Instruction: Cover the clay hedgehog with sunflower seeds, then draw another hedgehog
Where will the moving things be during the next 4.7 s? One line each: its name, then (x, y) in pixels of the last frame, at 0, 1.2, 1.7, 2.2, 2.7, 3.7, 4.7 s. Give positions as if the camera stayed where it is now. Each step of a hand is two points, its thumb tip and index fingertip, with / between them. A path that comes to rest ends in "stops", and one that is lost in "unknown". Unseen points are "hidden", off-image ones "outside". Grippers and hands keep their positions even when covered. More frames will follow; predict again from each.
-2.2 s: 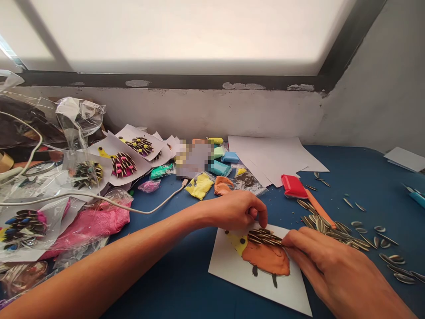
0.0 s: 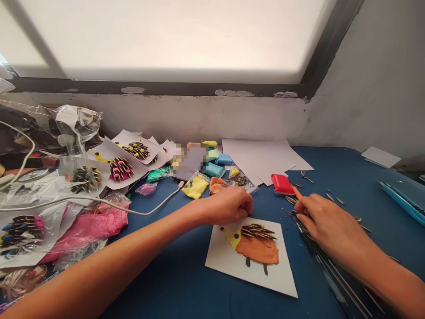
left hand: (241, 213)/(247, 218) (233, 215)/(244, 218) (233, 215)/(244, 217) (233, 216)/(244, 217) (233, 216)/(243, 218) (243, 216)/(242, 220) (244, 215)/(246, 217)
right hand: (297, 212)/(298, 218) (254, 243)/(247, 247) (248, 247)/(247, 251) (246, 244)/(254, 255) (248, 244)/(253, 253) (296, 212)/(295, 215) (301, 212)/(299, 217)

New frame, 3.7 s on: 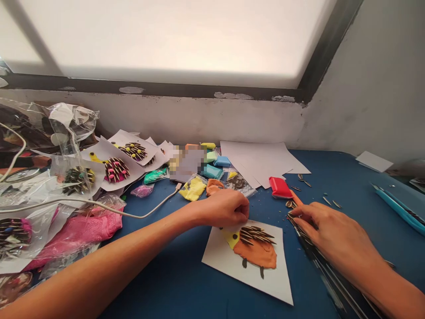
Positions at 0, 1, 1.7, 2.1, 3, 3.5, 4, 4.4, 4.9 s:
striped sunflower seed: hidden (296, 215) (279, 228) (278, 227) (272, 215) (276, 213) (262, 204) (265, 213) (265, 213)
left hand: (240, 220)/(239, 224) (242, 218)/(243, 221) (281, 226)/(277, 224) (291, 222)/(280, 226) (277, 213)/(268, 212) (288, 210)/(268, 209) (262, 200)/(263, 203) (257, 210)/(262, 214) (248, 221)/(250, 227)
right hand: (293, 216)/(292, 219) (299, 217)/(296, 221) (281, 226)/(280, 231) (277, 226)/(269, 230) (294, 211)/(294, 216) (293, 220)/(289, 216) (305, 231)/(307, 240) (308, 227)/(313, 239) (301, 225)/(304, 239)

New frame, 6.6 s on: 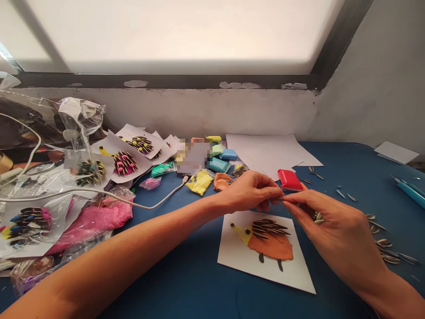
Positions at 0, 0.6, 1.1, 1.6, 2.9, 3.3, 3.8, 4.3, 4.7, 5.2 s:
striped sunflower seed: (281, 199) (289, 201) (293, 208) (275, 237) (296, 215) (289, 213) (275, 237) (269, 234) stops
left hand: (285, 190)/(284, 200) (290, 202)/(289, 201) (275, 199)/(279, 200) (256, 207)/(265, 214) (302, 222)/(295, 218) (300, 213)/(287, 216) (251, 214)/(259, 219) stops
right hand: (287, 201)/(282, 199) (292, 203)/(291, 203) (298, 213)/(291, 213) (287, 244)/(280, 247) (304, 217)/(302, 212) (303, 225)/(291, 217) (287, 242)/(280, 241) (283, 234)/(278, 238) (271, 240)/(271, 240) (274, 237)/(271, 242)

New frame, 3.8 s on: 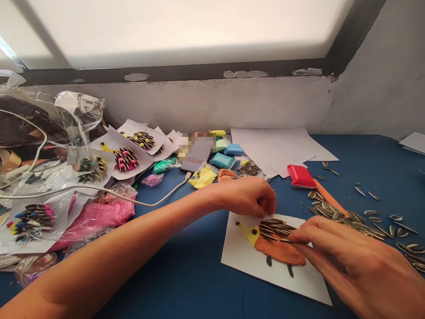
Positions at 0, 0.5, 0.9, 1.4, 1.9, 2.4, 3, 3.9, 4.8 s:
striped sunflower seed: (286, 240) (279, 237) (277, 237) (276, 236) hidden hidden hidden hidden hidden
striped sunflower seed: hidden hidden hidden hidden hidden hidden hidden (326, 241) (297, 241)
right hand: (299, 246)/(290, 243) (296, 237)/(289, 241) (282, 245)/(280, 242) (284, 240)/(281, 245) (314, 227)/(311, 226) (328, 212)/(327, 220) (326, 204)/(329, 216) (330, 234)/(334, 242) (308, 243)/(303, 247)

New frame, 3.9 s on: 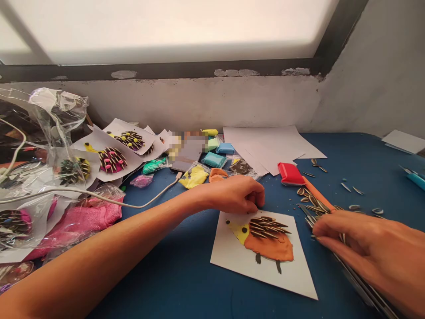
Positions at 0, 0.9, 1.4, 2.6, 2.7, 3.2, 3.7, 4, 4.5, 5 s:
striped sunflower seed: (313, 236) (285, 237) (277, 236) hidden hidden hidden hidden hidden hidden hidden
striped sunflower seed: hidden hidden hidden hidden hidden hidden hidden (305, 231) (301, 234) (288, 234)
right hand: (317, 228)/(321, 236) (295, 239)/(291, 243) (286, 232)/(282, 245) (325, 206)/(325, 214) (327, 203)/(328, 213) (303, 191)/(296, 194) (306, 186)/(311, 200) (309, 230)/(302, 232) (301, 239)/(301, 240) (302, 245)/(293, 239)

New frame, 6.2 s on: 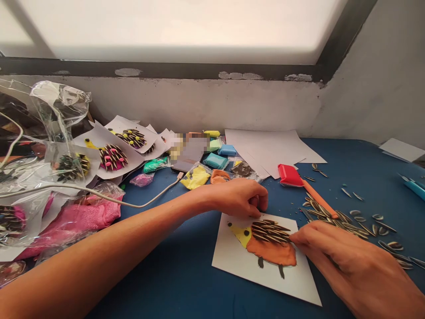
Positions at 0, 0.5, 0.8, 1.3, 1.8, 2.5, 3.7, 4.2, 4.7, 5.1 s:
striped sunflower seed: hidden hidden hidden hidden hidden (310, 194) (287, 234) (273, 234) hidden hidden
right hand: (297, 243)/(294, 251) (313, 237)/(304, 228) (332, 218)/(322, 223) (320, 217)/(314, 222) (310, 205)/(312, 214) (311, 193)/(314, 202) (299, 243)/(276, 222) (290, 239)/(276, 232) (317, 206)/(311, 206) (300, 200)/(305, 214)

